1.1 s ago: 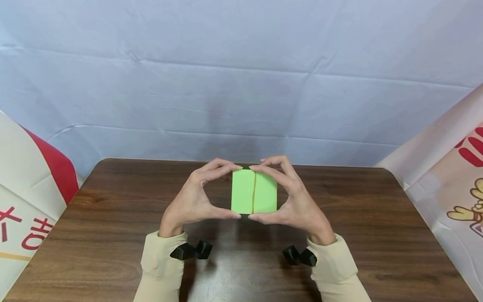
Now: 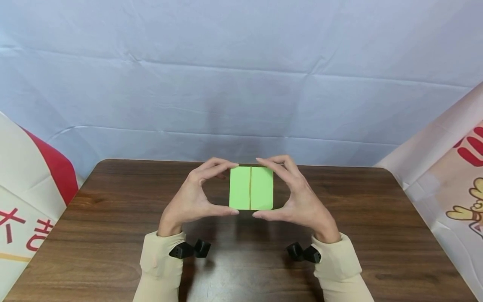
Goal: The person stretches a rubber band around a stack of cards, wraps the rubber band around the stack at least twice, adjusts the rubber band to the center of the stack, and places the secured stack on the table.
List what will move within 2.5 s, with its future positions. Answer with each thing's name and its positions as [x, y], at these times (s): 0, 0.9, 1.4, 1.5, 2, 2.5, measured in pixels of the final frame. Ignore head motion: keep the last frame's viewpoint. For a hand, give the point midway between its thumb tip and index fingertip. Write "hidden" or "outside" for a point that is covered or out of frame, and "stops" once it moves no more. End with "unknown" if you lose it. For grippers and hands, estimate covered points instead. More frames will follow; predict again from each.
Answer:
green card stack with rubber band: [251, 188] [245, 190] [243, 196] stops
right hand: [261, 189] [259, 192] [256, 197] stops

